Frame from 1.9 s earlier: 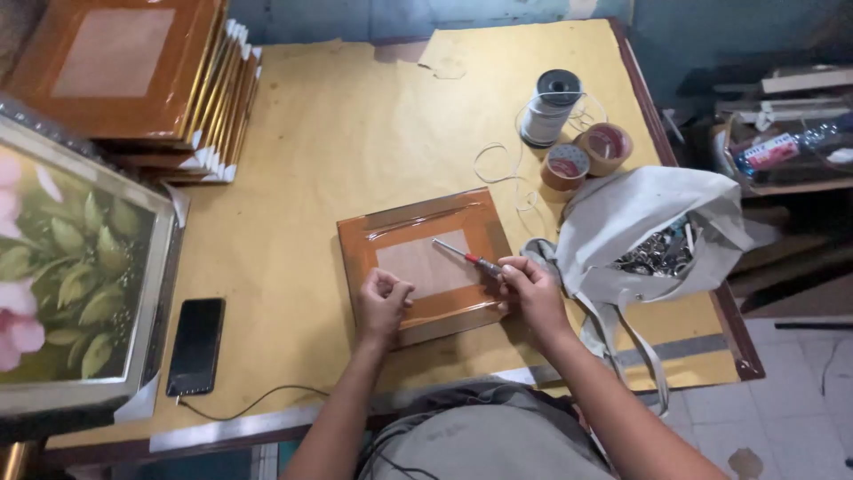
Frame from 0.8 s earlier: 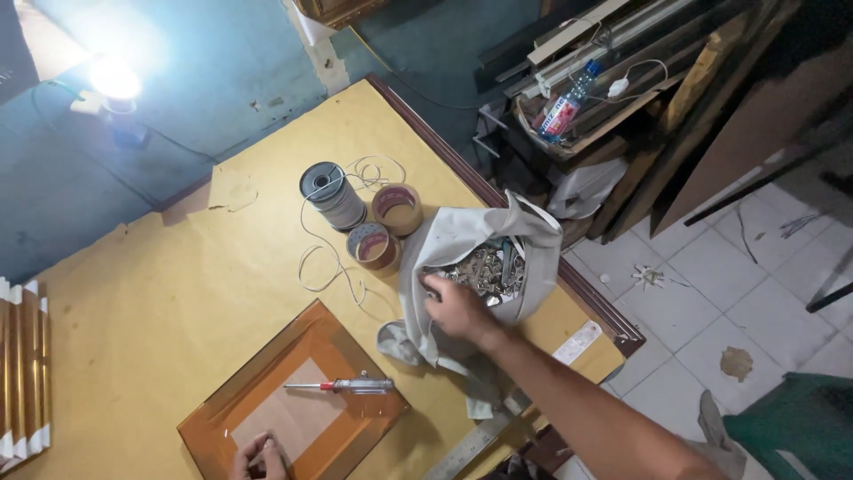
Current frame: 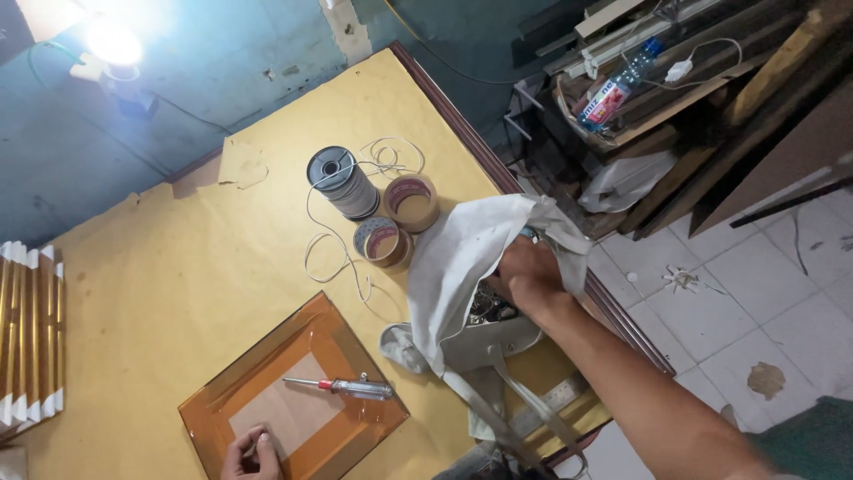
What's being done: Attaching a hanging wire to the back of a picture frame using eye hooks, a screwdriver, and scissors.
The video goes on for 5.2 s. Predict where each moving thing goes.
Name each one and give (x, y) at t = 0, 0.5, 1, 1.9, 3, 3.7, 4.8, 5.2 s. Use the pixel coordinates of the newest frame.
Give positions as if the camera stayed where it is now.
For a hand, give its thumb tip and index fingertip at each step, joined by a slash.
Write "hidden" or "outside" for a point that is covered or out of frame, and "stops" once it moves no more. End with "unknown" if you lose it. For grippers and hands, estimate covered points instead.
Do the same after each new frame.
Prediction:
left hand: (263, 434)/(262, 428) (263, 437)/(263, 427) (263, 438)/(264, 430) (259, 437)/(262, 428) (261, 437)/(261, 428) (258, 441)/(253, 430) (255, 450)/(251, 443) (251, 464)/(251, 455)
right hand: (491, 277)/(497, 264) (501, 272)/(511, 277) (497, 272)/(506, 273) (490, 293)/(496, 289) (506, 296)/(509, 270) (447, 315)/(443, 307) (269, 440)/(266, 430) (269, 451)/(265, 439)

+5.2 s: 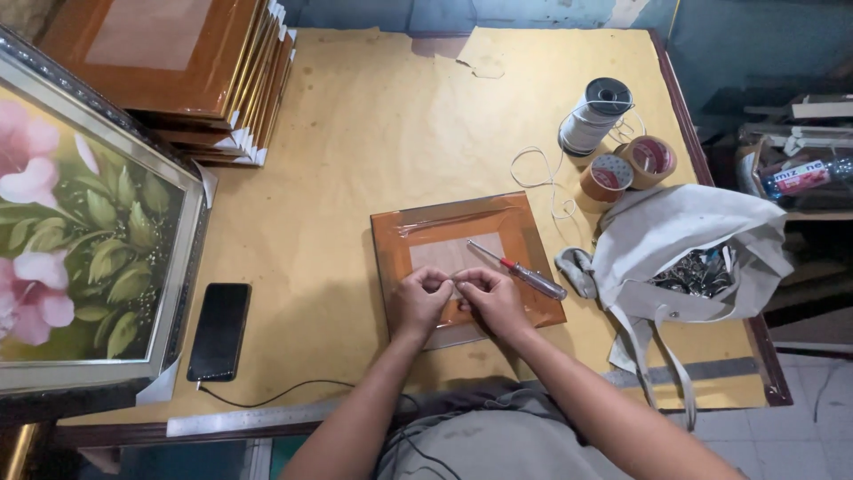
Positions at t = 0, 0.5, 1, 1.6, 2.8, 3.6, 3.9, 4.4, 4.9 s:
right hand: (460, 285)/(457, 275) (460, 285)/(458, 277) (458, 282)/(457, 273) (458, 281)/(457, 277) (462, 282)/(458, 283) (462, 280)/(455, 285) (462, 285)/(460, 285) (461, 283)/(455, 293) (462, 283)/(456, 291)

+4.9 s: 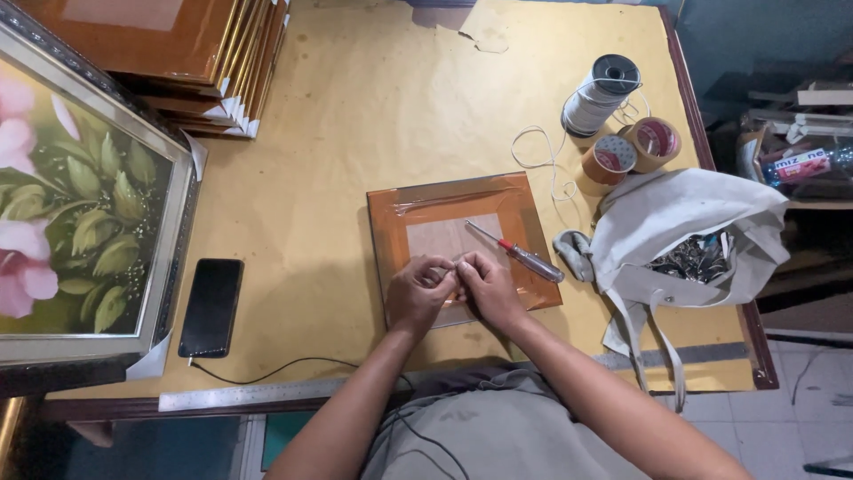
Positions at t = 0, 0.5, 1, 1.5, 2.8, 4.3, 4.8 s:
small metal hanger hook: (454, 264) (454, 264) (455, 262) (456, 265) (450, 266) (452, 267) (391, 254)
left hand: (452, 272)/(450, 264) (453, 272)/(449, 263) (452, 272)/(449, 265) (452, 273)/(450, 265) (447, 267)/(447, 256) (451, 271)/(449, 262) (389, 262)/(381, 250)
right hand: (462, 262)/(456, 271) (459, 266)/(456, 264) (464, 258)/(458, 269) (461, 265)/(459, 268) (456, 267)/(454, 263) (463, 264)/(462, 255) (510, 269)/(509, 252)

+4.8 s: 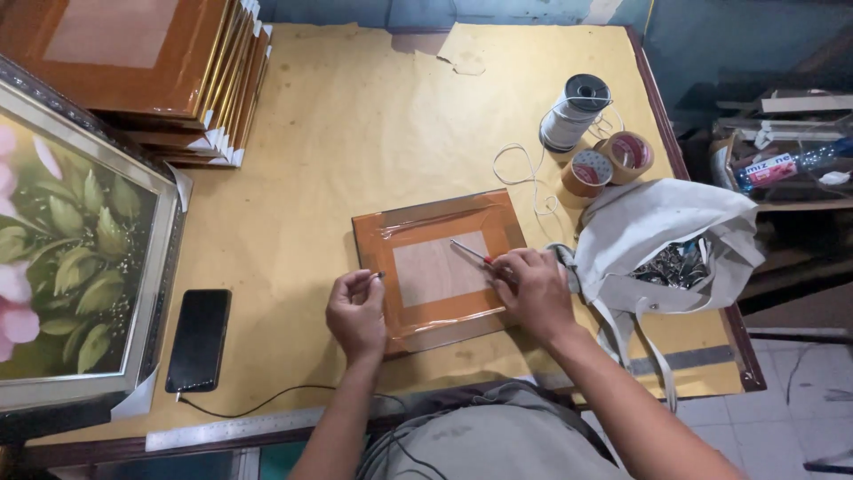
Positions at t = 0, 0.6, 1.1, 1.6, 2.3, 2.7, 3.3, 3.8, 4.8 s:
screwdriver with clear and red handle: (494, 264) (513, 283) (441, 315) (440, 311) (390, 282) (398, 306) (381, 233) (422, 308) (441, 275)
small picture frame with brown taped back: (445, 268) (464, 259) (464, 260) (458, 261) (455, 260) (455, 260) (452, 242) (444, 239) (444, 239)
small metal hanger hook: (378, 275) (395, 270) (379, 278) (379, 285) (380, 282) (382, 282) (398, 280) (389, 282) (399, 273)
left hand: (377, 283)/(368, 271) (395, 277)/(390, 263) (378, 283)/(373, 275) (376, 286)/(378, 280) (378, 284)/(380, 280) (376, 281)/(379, 278) (390, 283)/(398, 281) (389, 281)/(392, 277) (395, 278)/(394, 271)
right hand: (496, 284)/(494, 268) (492, 297)/(496, 299) (459, 342)/(452, 343) (460, 338)/(461, 328) (397, 315)/(395, 285) (408, 332)/(400, 307) (384, 259)/(380, 229) (437, 333)/(419, 305) (471, 289)/(452, 270)

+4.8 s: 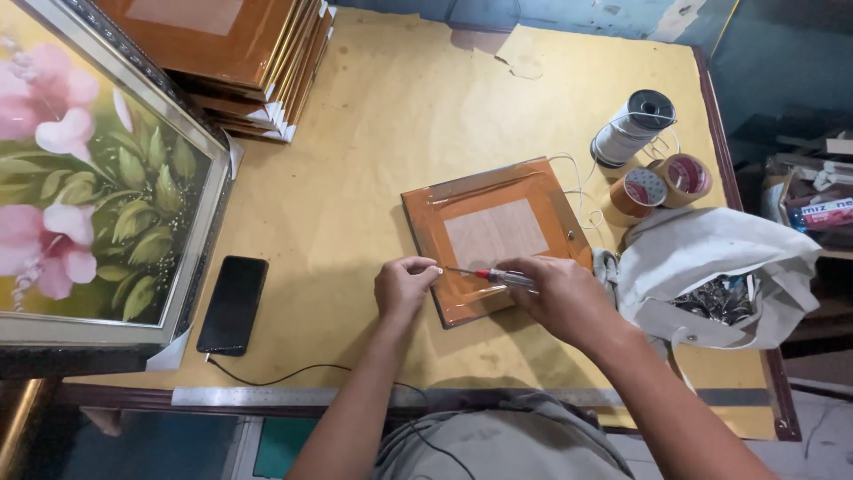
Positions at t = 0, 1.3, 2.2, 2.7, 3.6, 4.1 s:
screwdriver with clear and red handle: (488, 275) (489, 295) (490, 290) (491, 289) (472, 269) (455, 258)
right hand: (518, 293)/(500, 271) (513, 312)/(497, 293) (516, 309)/(498, 288) (517, 310)/(500, 288) (487, 276)/(479, 264) (467, 259)/(456, 257)

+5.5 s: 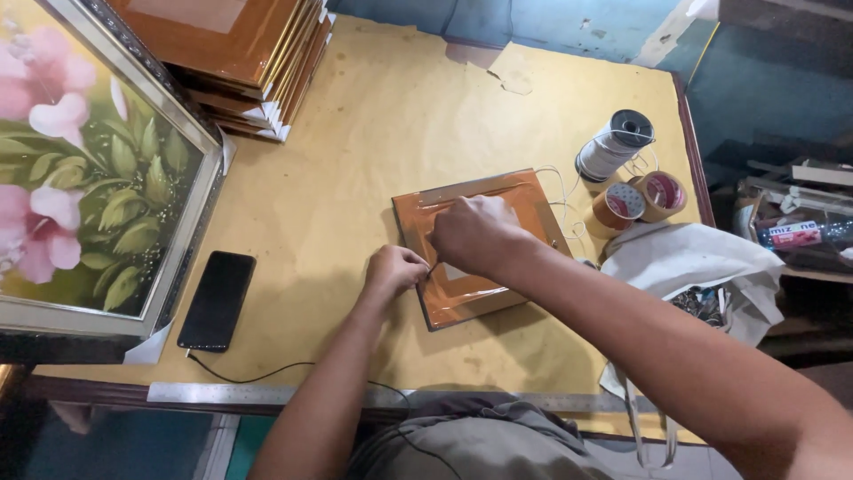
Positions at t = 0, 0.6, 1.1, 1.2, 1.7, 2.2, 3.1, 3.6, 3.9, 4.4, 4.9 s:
screwdriver with clear and red handle: (439, 261) (440, 263) (451, 265) (446, 263) (452, 254) (447, 264) (453, 264) stops
right hand: (443, 243)/(452, 244) (440, 254)/(449, 256) (476, 266)/(462, 265) (453, 263)/(454, 266) (480, 257)/(456, 238) (449, 254)/(465, 252) (467, 275)/(453, 236) (453, 259)/(467, 262) (483, 264)/(455, 262) (467, 272)/(461, 231) (467, 250)/(468, 251)

